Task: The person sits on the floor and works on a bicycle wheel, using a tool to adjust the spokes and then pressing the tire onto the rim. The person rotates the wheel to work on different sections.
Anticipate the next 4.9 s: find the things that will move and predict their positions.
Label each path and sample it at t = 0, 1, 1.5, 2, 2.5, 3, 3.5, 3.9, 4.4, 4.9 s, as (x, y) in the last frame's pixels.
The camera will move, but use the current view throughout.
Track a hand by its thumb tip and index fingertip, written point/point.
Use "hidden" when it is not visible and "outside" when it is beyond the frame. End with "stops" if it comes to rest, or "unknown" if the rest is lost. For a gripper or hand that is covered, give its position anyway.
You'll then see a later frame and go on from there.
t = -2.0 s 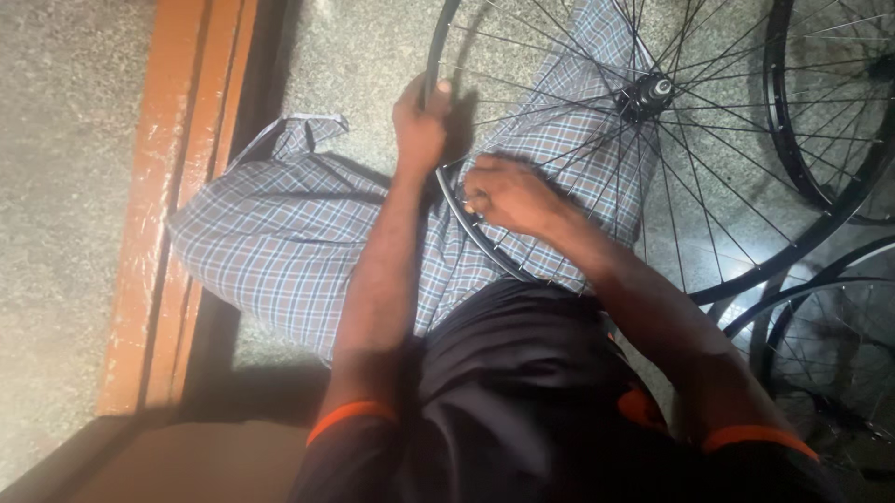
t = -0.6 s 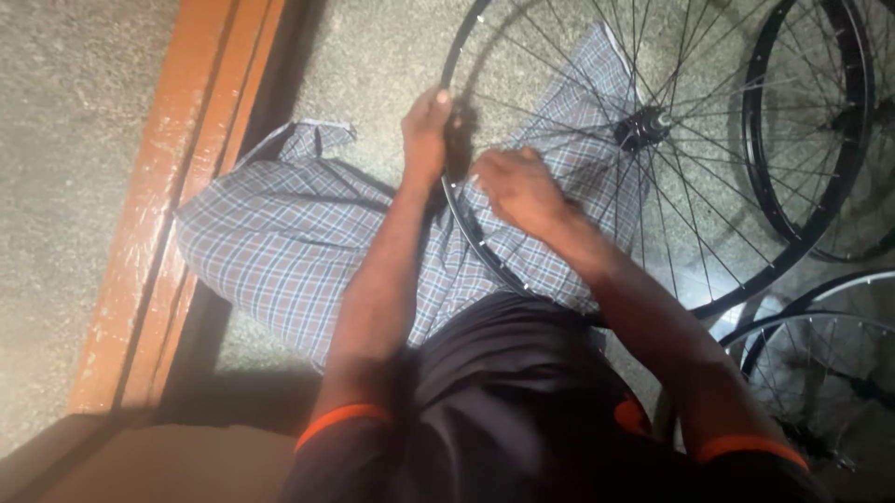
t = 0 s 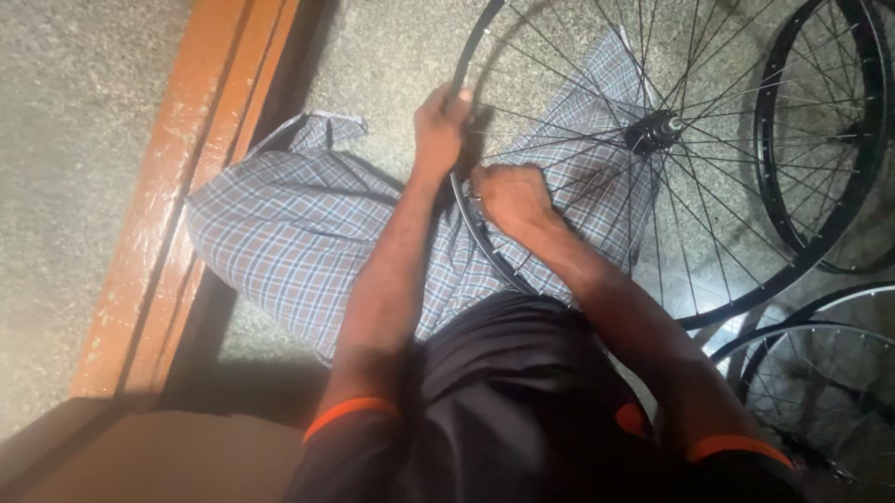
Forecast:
black spoked bicycle wheel: (653, 133) (653, 134) (653, 140) (650, 135) (652, 135) (646, 138) (642, 136) (637, 133) stops
small round silver spoke wrench: (475, 193) (477, 195) (477, 196) (471, 202) (470, 201) (472, 197) (485, 214) (465, 191) (454, 200) (452, 200)
left hand: (467, 90)/(469, 86) (465, 97)/(466, 87) (468, 99)/(465, 89) (465, 94)/(466, 91) (463, 98)/(464, 92) (460, 98)/(462, 89) (455, 92)/(463, 91) (455, 103)/(456, 97) (449, 109)/(455, 108) (443, 107)/(450, 104)
right hand: (484, 191)/(485, 180) (479, 205)/(484, 199) (489, 195)/(486, 178) (478, 207)/(472, 187) (482, 199)/(480, 189) (489, 216)/(486, 215) (490, 220)/(486, 210) (479, 194)/(469, 185) (464, 191)/(462, 191) (467, 202)/(465, 196)

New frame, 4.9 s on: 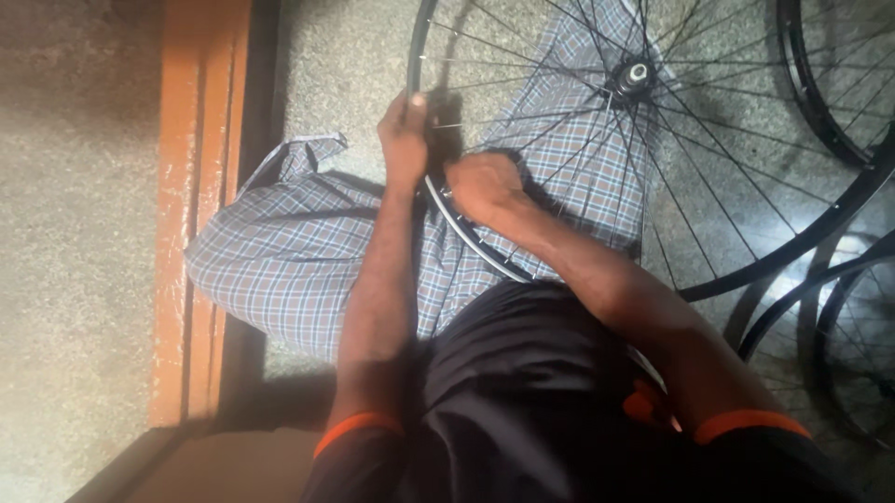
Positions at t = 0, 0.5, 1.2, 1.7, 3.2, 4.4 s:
small round silver spoke wrench: (447, 190) (452, 182) (453, 181) (460, 181) (466, 187) (470, 190)
left hand: (419, 97)/(428, 91) (378, 93)/(417, 83) (415, 85)/(430, 87) (443, 102)/(438, 86) (438, 92)/(434, 76) (432, 89)/(439, 89)
right hand: (462, 189)/(461, 183) (459, 192)/(447, 168) (462, 190)/(459, 187) (462, 187)/(456, 169) (470, 202)/(456, 181) (467, 196)/(477, 182)

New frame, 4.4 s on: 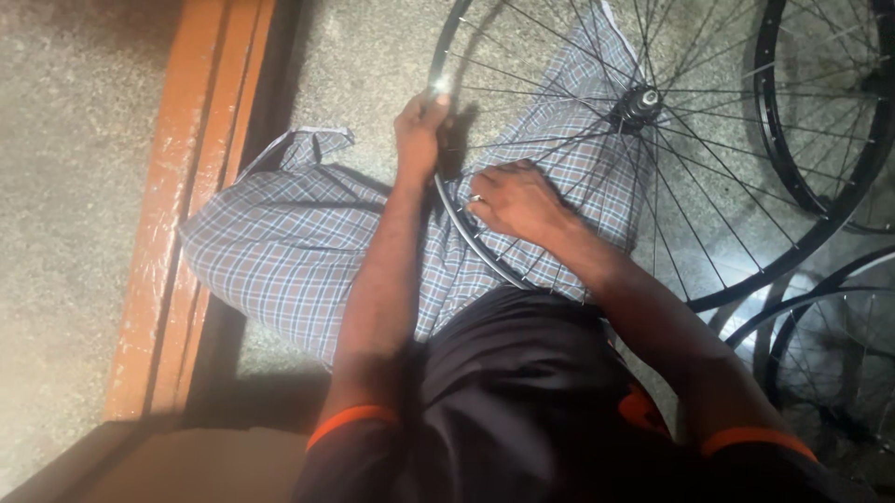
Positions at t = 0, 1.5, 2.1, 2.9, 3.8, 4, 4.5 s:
left hand: (443, 99)/(448, 100) (449, 82)/(448, 61) (441, 87)/(442, 70) stops
right hand: (470, 206)/(481, 192) (483, 207)/(485, 198) (477, 212)/(477, 204) (473, 214)/(476, 206) (475, 201)/(475, 175) (475, 208)/(466, 186) (478, 199)/(477, 193)

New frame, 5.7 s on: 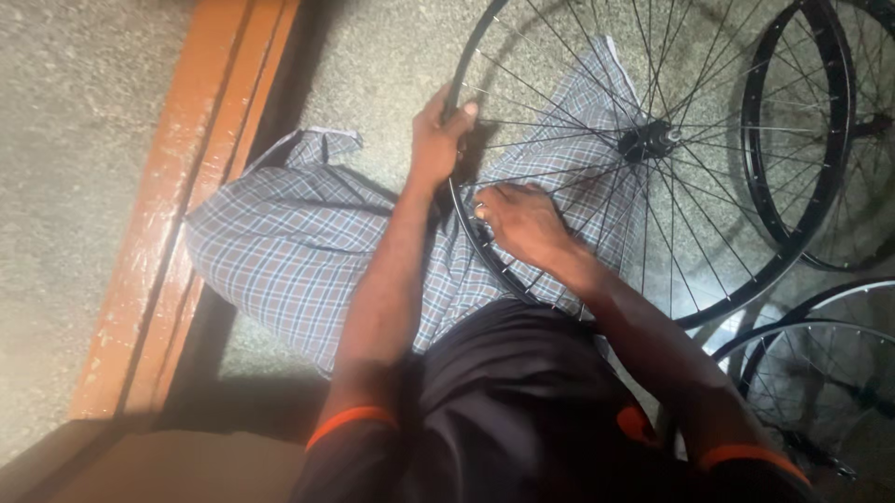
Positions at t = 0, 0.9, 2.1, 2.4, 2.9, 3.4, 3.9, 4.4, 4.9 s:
right hand: (485, 213)/(484, 201) (477, 200)/(474, 192) (483, 214)/(473, 197) (483, 211)/(478, 192) (480, 223)/(468, 190) (481, 214)/(470, 196) (481, 230)/(475, 205) (480, 224)/(473, 205) (482, 204)/(494, 194)

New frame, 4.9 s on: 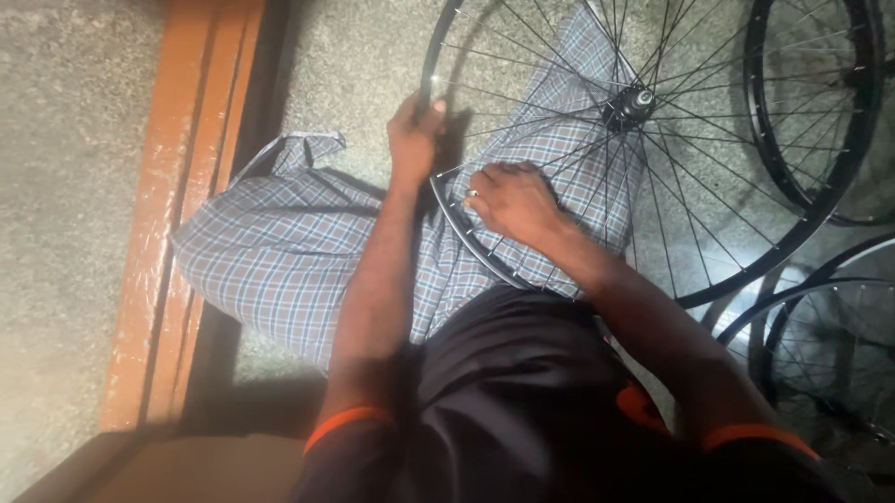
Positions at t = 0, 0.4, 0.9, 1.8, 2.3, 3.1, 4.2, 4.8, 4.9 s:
left hand: (440, 105)/(436, 94) (434, 104)/(437, 100) (383, 93)/(425, 84) (394, 96)/(427, 93) (414, 95)/(435, 101) (420, 98)/(441, 110) (432, 99)/(438, 91) (443, 99)/(445, 95) (440, 100)/(439, 87)
right hand: (473, 202)/(484, 191) (460, 206)/(475, 190) (459, 203)/(473, 187) (472, 200)/(461, 189) (479, 214)/(475, 212) (467, 183)/(466, 169) (471, 190)/(466, 179) (470, 215)/(472, 209) (476, 195)/(478, 189)

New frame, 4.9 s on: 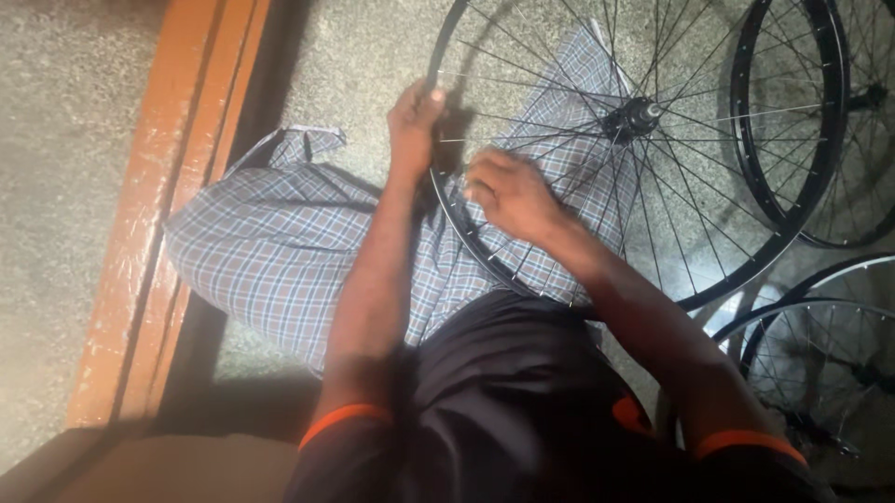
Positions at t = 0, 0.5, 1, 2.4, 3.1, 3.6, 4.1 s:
small round silver spoke wrench: (466, 182) (447, 176) (449, 191) (455, 187) (468, 181) (452, 177) (449, 190)
left hand: (439, 96)/(437, 82) (441, 95)/(442, 88) (434, 99)/(441, 98) (400, 94)/(438, 122) (443, 100)/(437, 83) (407, 91)/(432, 100) (444, 103)/(446, 100)
right hand: (473, 191)/(476, 186) (459, 188)/(451, 179) (457, 201)/(445, 177) (459, 200)/(446, 186) (479, 185)/(471, 176) (456, 195)/(452, 189) (460, 183)/(462, 181)

